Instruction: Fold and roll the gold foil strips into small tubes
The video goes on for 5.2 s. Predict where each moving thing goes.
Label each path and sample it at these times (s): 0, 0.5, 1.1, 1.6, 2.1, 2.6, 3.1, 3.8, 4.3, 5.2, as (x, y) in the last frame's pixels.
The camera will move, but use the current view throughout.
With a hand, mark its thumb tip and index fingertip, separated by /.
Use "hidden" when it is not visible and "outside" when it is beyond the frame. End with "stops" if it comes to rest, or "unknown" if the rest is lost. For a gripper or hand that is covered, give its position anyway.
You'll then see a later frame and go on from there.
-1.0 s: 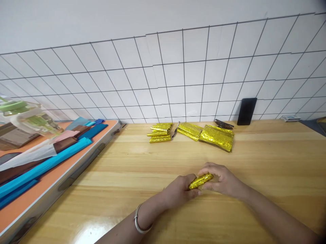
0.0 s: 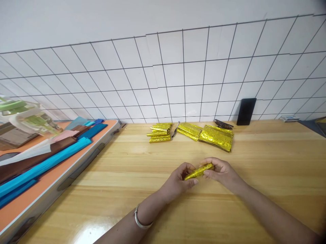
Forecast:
folded gold foil strip: (199, 171) (199, 169) (195, 167) (194, 165) (194, 170) stops
left hand: (198, 181)/(195, 174) (192, 171)/(192, 169) (193, 173)/(190, 165) (190, 169)/(188, 163) (189, 172)/(189, 167) (189, 171)/(191, 167) (188, 171)/(190, 168) (188, 170)/(187, 165) (187, 169)/(185, 163) (184, 169)/(185, 165)
right hand: (205, 172)/(201, 164) (207, 165)/(204, 164) (205, 171)/(203, 164) (205, 168)/(204, 162) (203, 173)/(200, 167) (203, 172)/(199, 169) (202, 173)/(199, 168) (205, 170)/(201, 165) stops

